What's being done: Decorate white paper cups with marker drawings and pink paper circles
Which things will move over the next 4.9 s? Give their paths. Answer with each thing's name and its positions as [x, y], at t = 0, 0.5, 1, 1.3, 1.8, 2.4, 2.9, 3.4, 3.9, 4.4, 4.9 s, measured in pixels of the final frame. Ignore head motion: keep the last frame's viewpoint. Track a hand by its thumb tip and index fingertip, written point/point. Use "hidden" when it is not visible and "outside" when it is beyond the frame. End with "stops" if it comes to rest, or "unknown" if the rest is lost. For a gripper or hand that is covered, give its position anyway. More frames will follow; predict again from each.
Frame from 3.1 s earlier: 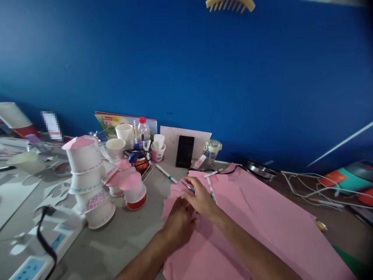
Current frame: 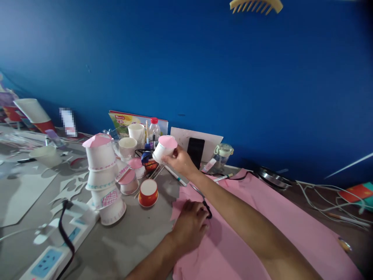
white paper cup with pink paper top: [165, 150] [157, 136] [151, 159] [166, 167] [168, 174] [153, 183] [149, 186] stops
red paper cup with yellow print: [148, 194] [148, 194] [148, 194] [148, 194] [148, 194] [148, 194] [148, 194] [148, 194] [148, 194] [131, 211] [183, 197]
right hand: [161, 157]/[164, 147] [154, 141]/[158, 135] [151, 168]/[152, 155] [165, 175]/[167, 159] [169, 180]/[170, 169] [153, 191]/[154, 179] [166, 181]/[165, 172] [173, 158]/[168, 159] [169, 169]/[164, 171] [124, 225]/[127, 194] [191, 205]/[191, 171]

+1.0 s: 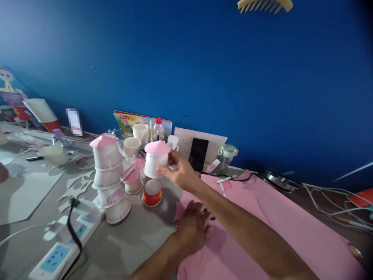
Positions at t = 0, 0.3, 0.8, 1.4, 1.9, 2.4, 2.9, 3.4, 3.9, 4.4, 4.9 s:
white paper cup with pink paper top: [157, 159] [170, 168] [173, 174] [157, 183] [153, 186] stops
red paper cup with yellow print: [152, 194] [152, 194] [152, 194] [152, 194] [152, 194] [152, 194] [152, 194] [136, 210] [187, 198] [249, 208] [209, 208]
right hand: [156, 168]/[158, 155] [170, 175]/[171, 159] [173, 180]/[174, 169] [157, 191]/[158, 179] [170, 181]/[169, 172] [177, 158]/[172, 159] [173, 169]/[168, 171] [130, 223]/[132, 193] [197, 206]/[197, 172] [256, 204]/[252, 186] [231, 216]/[229, 194]

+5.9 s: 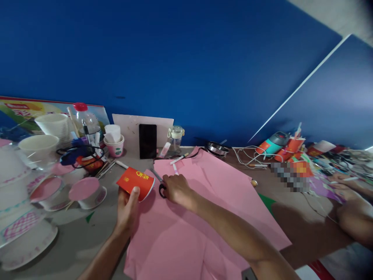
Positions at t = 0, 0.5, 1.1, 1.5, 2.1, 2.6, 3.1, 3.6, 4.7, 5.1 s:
red paper cup with yellow print: [136, 184] [151, 193] [154, 195] [154, 194] [150, 191] [148, 189] [154, 192] [154, 191] stops
black-handled scissors: [161, 184] [154, 174] [122, 187] stops
left hand: [137, 184]/[136, 182] [153, 198]/[144, 183] [153, 200]/[144, 183] [154, 199]/[144, 180] [150, 196]/[139, 179] [147, 194]/[136, 178] [154, 197]/[145, 180] [154, 197]/[145, 179] [156, 198]/[147, 179] [157, 199]/[149, 180]
right hand: [165, 189]/[165, 184] [158, 179]/[156, 175] [148, 156]/[148, 143] [146, 153]/[150, 140] [139, 146]/[156, 129] [140, 146]/[156, 129] [148, 154]/[148, 145] [155, 142]/[149, 134] [159, 153]/[152, 147] [159, 154]/[151, 147]

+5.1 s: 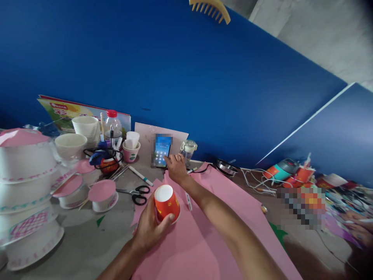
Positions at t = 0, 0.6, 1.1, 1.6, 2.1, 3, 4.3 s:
right hand: [171, 164]/[164, 156] [169, 167]/[161, 160] [166, 161]/[158, 155] [166, 167]/[160, 163] [163, 159]/[157, 154] [167, 169]/[161, 165] [169, 167]/[163, 161]

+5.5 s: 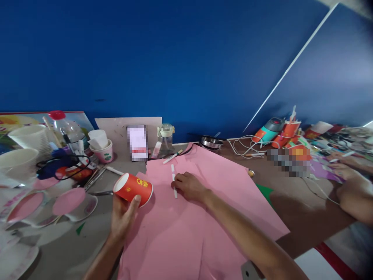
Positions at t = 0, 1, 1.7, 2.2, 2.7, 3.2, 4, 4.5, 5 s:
red paper cup with yellow print: [134, 189] [145, 190] [152, 193] stops
white marker with pink band: [174, 181] [170, 181] [169, 176] [154, 209] [155, 206] [166, 202] [189, 162] [189, 171] [184, 173]
left hand: [138, 192]/[132, 184] [150, 197]/[140, 187] [135, 204]/[126, 188] [139, 203]/[138, 205] [140, 201]/[140, 206] [147, 209]/[153, 204] [123, 191]/[125, 185] [131, 190]/[128, 191] [134, 192]/[135, 189]
right hand: [175, 189]/[173, 188] [173, 198]/[170, 194] [180, 182]/[174, 182] [165, 219]/[158, 205] [173, 209]/[164, 209] [177, 198]/[171, 202] [196, 171]/[191, 161] [196, 161]/[192, 167] [188, 170]/[189, 175]

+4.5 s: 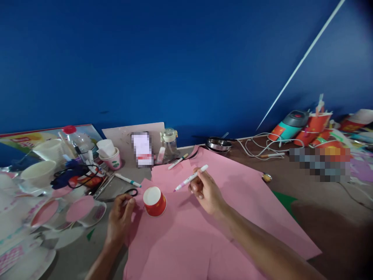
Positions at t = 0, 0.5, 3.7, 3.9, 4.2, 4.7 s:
red paper cup with yellow print: [154, 201] [154, 201] hidden [129, 190] [130, 191] [136, 194]
white marker with pink band: [191, 178] [187, 179] [173, 200] [174, 199] [181, 188] [182, 187]
pink paper sheet: [170, 240] [170, 240] [170, 240] [166, 237] [174, 220] [172, 220]
right hand: [197, 168]/[194, 174] [190, 176]/[193, 182] [175, 214]/[167, 199] [175, 214]/[167, 200] [177, 203]/[171, 187] [188, 205]/[175, 189]

